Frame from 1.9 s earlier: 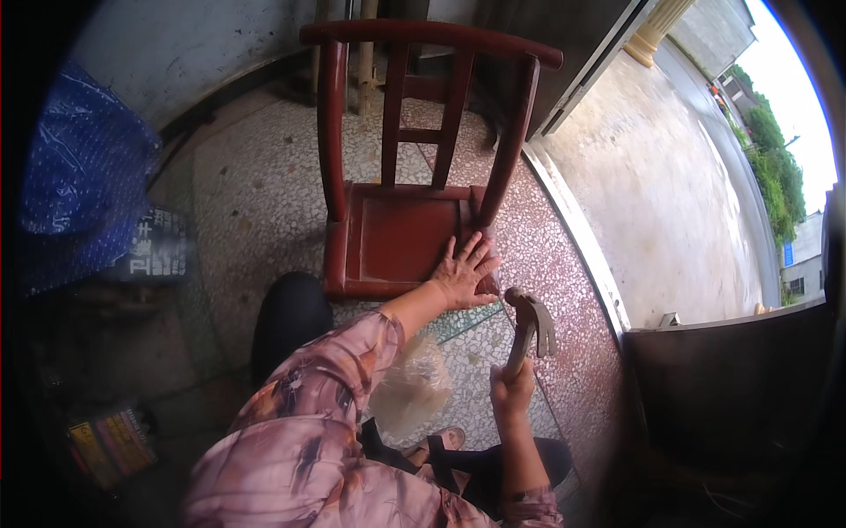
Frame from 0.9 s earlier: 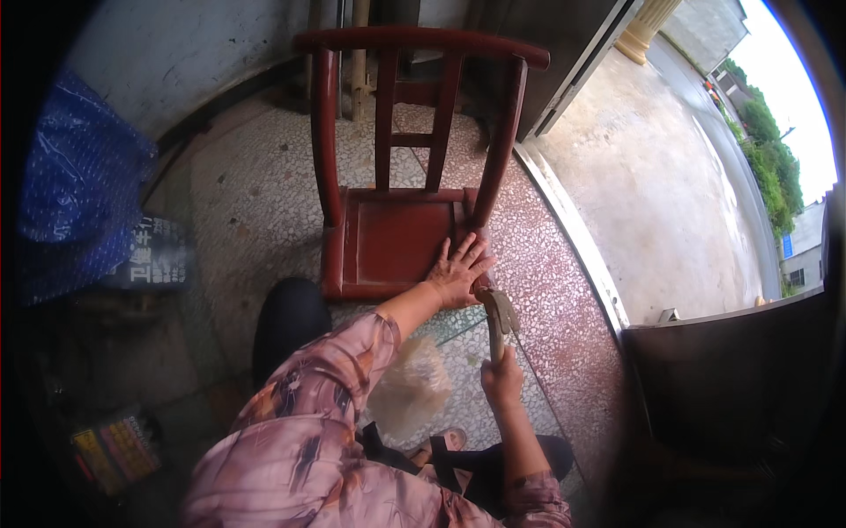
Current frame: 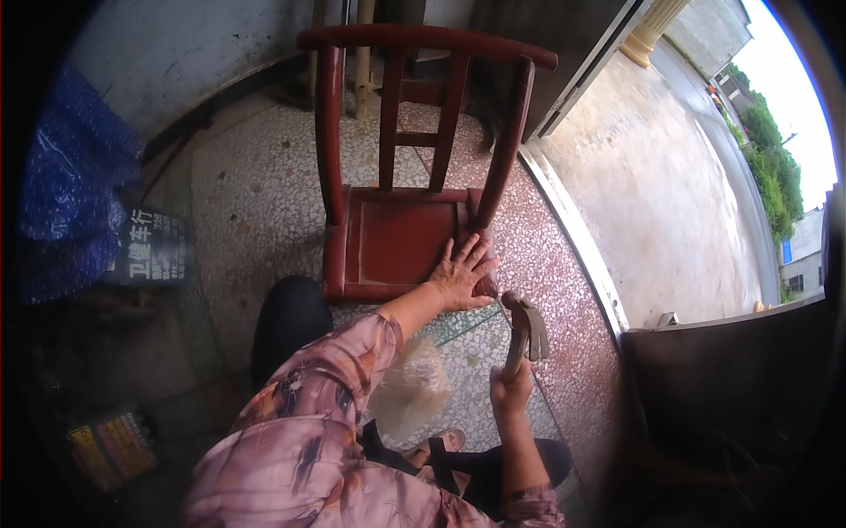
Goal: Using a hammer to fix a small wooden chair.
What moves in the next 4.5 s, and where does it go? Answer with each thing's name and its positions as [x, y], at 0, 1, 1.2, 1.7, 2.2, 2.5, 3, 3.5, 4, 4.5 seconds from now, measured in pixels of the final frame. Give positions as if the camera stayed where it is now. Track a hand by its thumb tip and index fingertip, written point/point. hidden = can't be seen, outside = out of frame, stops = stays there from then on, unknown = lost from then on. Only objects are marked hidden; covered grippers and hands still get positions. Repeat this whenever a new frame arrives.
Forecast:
right hand: [494, 370]/[510, 361] [495, 360]/[508, 343] [493, 367]/[507, 356] [494, 363]/[507, 354] [501, 363]/[517, 356] [494, 364]/[509, 354] stops

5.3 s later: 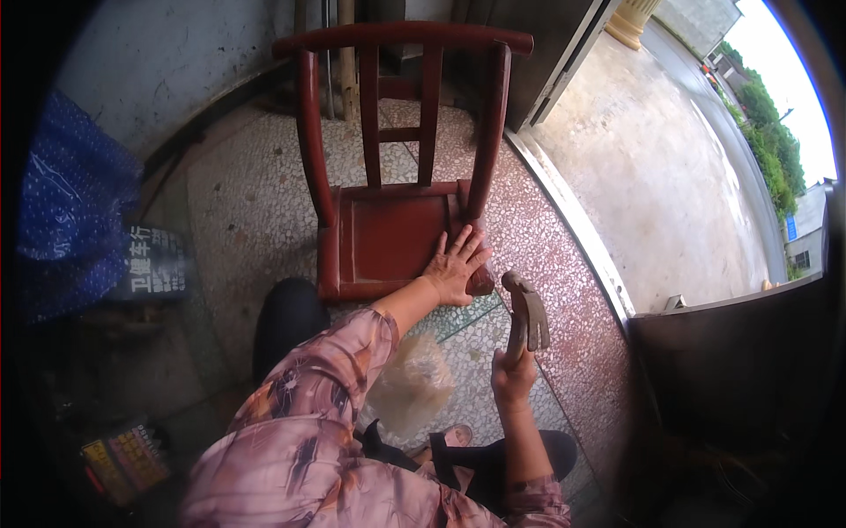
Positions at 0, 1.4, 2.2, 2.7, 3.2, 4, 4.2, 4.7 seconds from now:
claw hammer: [518, 330] [497, 328] [509, 341] [500, 330] [520, 339] [516, 328] [519, 330] [514, 338]
right hand: [495, 352]/[511, 346] [490, 359]/[506, 338] [498, 360]/[507, 340] [499, 358]/[508, 340] [504, 356]/[514, 341] [510, 357]/[519, 343] [514, 360]/[521, 342] [505, 357]/[510, 345]

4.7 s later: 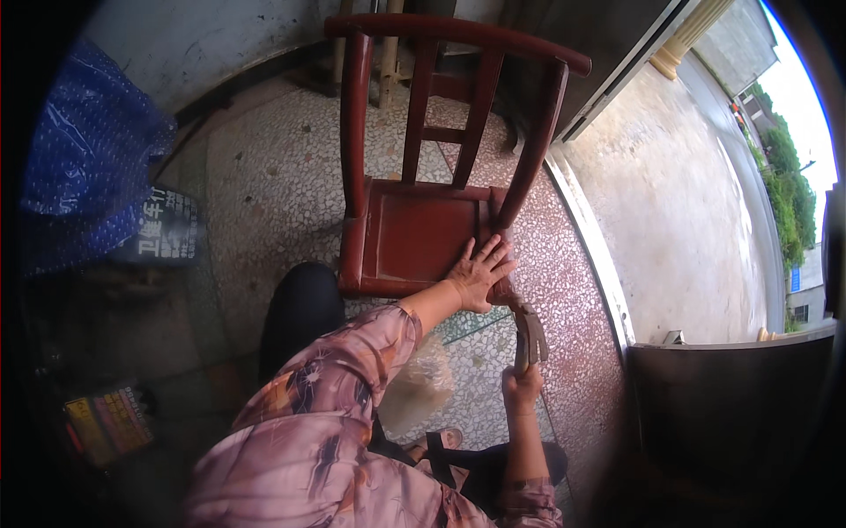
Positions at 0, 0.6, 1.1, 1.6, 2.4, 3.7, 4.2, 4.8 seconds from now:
claw hammer: [524, 348] [532, 338] [519, 336] [534, 345] [540, 362] [533, 350] [525, 341] [544, 357]
right hand: [511, 366]/[518, 356] [520, 365]/[529, 350] [516, 356]/[529, 339] [516, 363]/[526, 356] [519, 362]/[531, 343] [517, 357]/[527, 351] [517, 362]/[527, 348] [528, 359]/[534, 346]

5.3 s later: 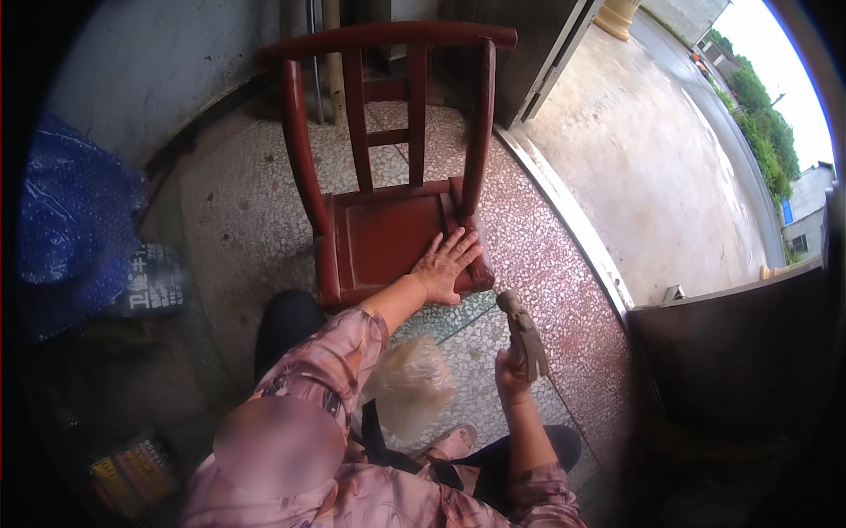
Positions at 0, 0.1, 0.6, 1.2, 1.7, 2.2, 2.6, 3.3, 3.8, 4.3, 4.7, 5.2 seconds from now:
claw hammer: [520, 343] [494, 320] [495, 322] [525, 333] [535, 312] [537, 307] [542, 309] [545, 310] [526, 301] [528, 301] [513, 303] [528, 310]
small red wooden chair: [393, 199] [393, 199] [393, 199] [393, 199] [393, 199] [393, 199] [393, 199] [408, 216] [339, 245] [233, 238] [241, 222] [297, 212]
right hand: [504, 353]/[511, 322] [501, 354]/[506, 329] [490, 350]/[498, 339] [503, 344]/[512, 327] [508, 330]/[519, 331] [511, 318]/[519, 318] [513, 317]/[522, 320] [515, 319]/[523, 320] [498, 314]/[507, 312] [501, 312]/[509, 309] [486, 317]/[494, 315] [500, 324]/[510, 323]

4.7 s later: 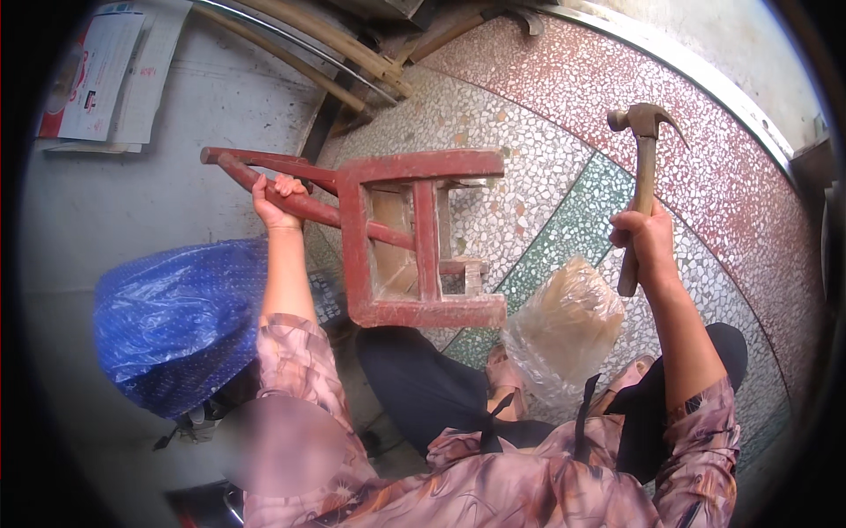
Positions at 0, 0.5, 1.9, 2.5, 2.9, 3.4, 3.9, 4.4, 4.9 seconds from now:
claw hammer: [644, 186] [663, 190] [670, 191] [690, 177] [660, 139] [692, 146] [610, 22] [683, 82] [707, 171]
small red wooden chair: [350, 227] [387, 193] [520, 142] [528, 135] [528, 135] [528, 135] [522, 134] [578, 44] [543, 104]
left hand: [257, 179]/[270, 187] [284, 129]/[292, 144] [606, 41]/[577, 40] [581, 203]/[554, 170] [583, 204]/[555, 171] [537, 242]/[521, 212] [487, 237]/[496, 228] [605, 135]/[572, 89] [522, 209]/[509, 190]
right hand: [617, 216]/[627, 210] [634, 220]/[646, 216] [649, 219]/[657, 212] [671, 199]/[681, 188] [653, 157]/[659, 152] [674, 166]/[680, 159] [608, 54]/[591, 26] [647, 90]/[663, 63] [672, 187]/[689, 170]

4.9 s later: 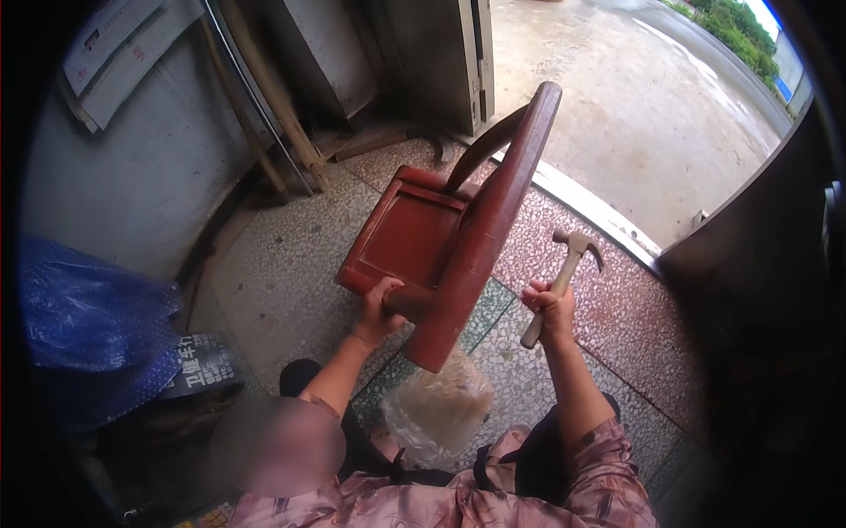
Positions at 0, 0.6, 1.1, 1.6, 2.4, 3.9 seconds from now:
claw hammer: [560, 282] [568, 274] [563, 278] [548, 281] [546, 284] [534, 289]
small red wooden chair: [443, 231] [431, 251] stops
left hand: [411, 307]/[404, 291] [418, 407]/[424, 403] [382, 444]/[380, 441] unknown
right hand: [530, 294]/[546, 282] [541, 283]/[555, 272] [545, 290]/[552, 277] [528, 295]/[537, 280] [528, 301]/[533, 283] [514, 295]/[524, 287]

